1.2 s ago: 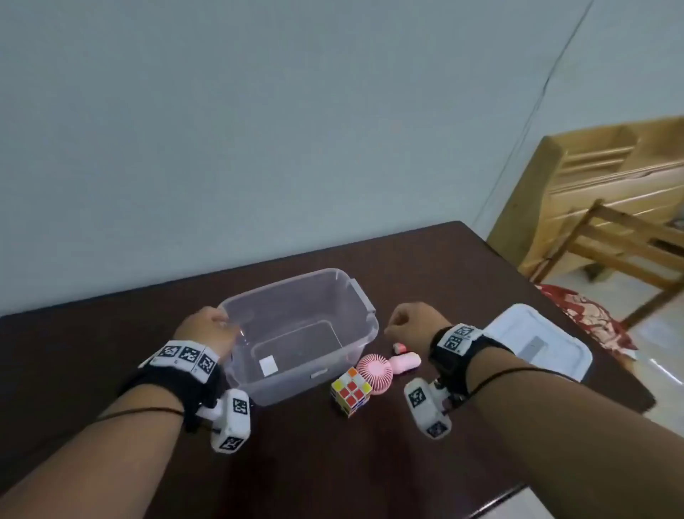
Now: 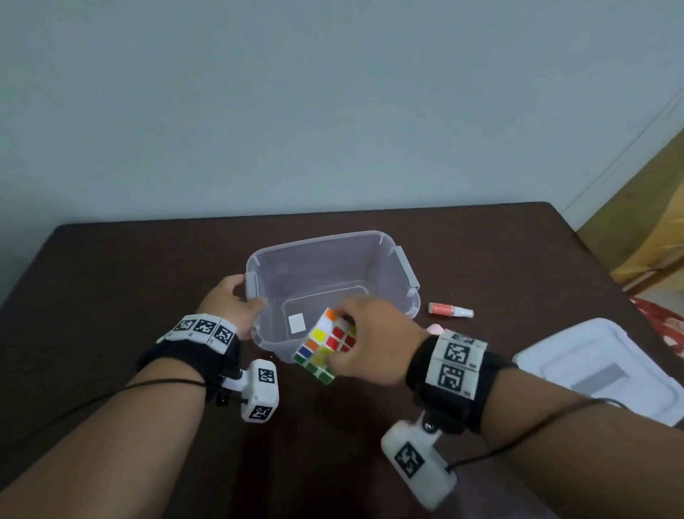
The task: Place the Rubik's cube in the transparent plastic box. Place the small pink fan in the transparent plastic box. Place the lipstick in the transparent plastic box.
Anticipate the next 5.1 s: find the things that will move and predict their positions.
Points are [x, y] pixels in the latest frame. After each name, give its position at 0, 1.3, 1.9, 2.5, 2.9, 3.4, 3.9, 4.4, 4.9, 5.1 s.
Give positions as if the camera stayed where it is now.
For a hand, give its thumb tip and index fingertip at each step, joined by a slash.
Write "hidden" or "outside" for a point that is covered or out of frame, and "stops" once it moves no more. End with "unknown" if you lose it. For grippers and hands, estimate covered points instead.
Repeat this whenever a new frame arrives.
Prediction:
Rubik's cube: [325, 345] [296, 303] stops
small pink fan: [435, 330] [435, 330] [410, 363] [321, 283] [321, 302] [338, 301] stops
red and white lipstick: [450, 310] [450, 310] [450, 310] [450, 310] [450, 310] [450, 310] [450, 310] [438, 273] [349, 284] [350, 308]
left hand: [263, 302]/[248, 276] [262, 301]/[250, 278] [263, 305]/[245, 279] [263, 303]/[250, 279] [262, 303]/[251, 279] [265, 299]/[252, 278] [275, 293]/[260, 273] stops
right hand: [324, 364]/[332, 336] [464, 299]/[458, 287] [420, 369]/[406, 351] [344, 300]/[336, 284] [347, 306]/[341, 285] [349, 276]/[346, 272] [445, 297]/[449, 287] [439, 284]/[442, 276] [355, 292]/[355, 283] [348, 304]/[356, 295]

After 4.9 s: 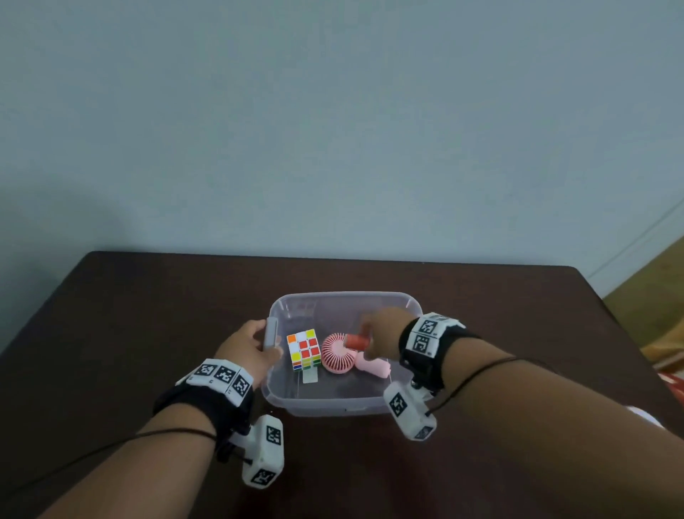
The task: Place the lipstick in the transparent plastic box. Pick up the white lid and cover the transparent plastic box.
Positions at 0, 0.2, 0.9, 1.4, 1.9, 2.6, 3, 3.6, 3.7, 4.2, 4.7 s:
red and white lipstick: [358, 342] [357, 366] hidden hidden hidden hidden hidden hidden hidden hidden hidden
white plastic lid: [644, 416] [644, 416] [644, 416] [644, 416] [654, 497] [642, 481] [578, 402] [373, 340] [343, 336] [315, 329] [320, 337]
left hand: [281, 343]/[268, 321] [279, 343]/[268, 321] [333, 307]/[332, 290] [578, 403]/[572, 386] [557, 464]/[543, 471] [539, 442]/[541, 457] [490, 361]/[482, 355] [292, 308]/[295, 306] [262, 309]/[262, 302] [251, 320]/[251, 307] [244, 324]/[249, 306]
right hand: [363, 353]/[365, 342] [355, 364]/[365, 354] [382, 338]/[378, 337] [594, 405]/[592, 403] outside outside [647, 391]/[655, 400] [441, 318]/[453, 326] [410, 315]/[424, 321] [386, 309]/[404, 307] [390, 319]/[412, 315]

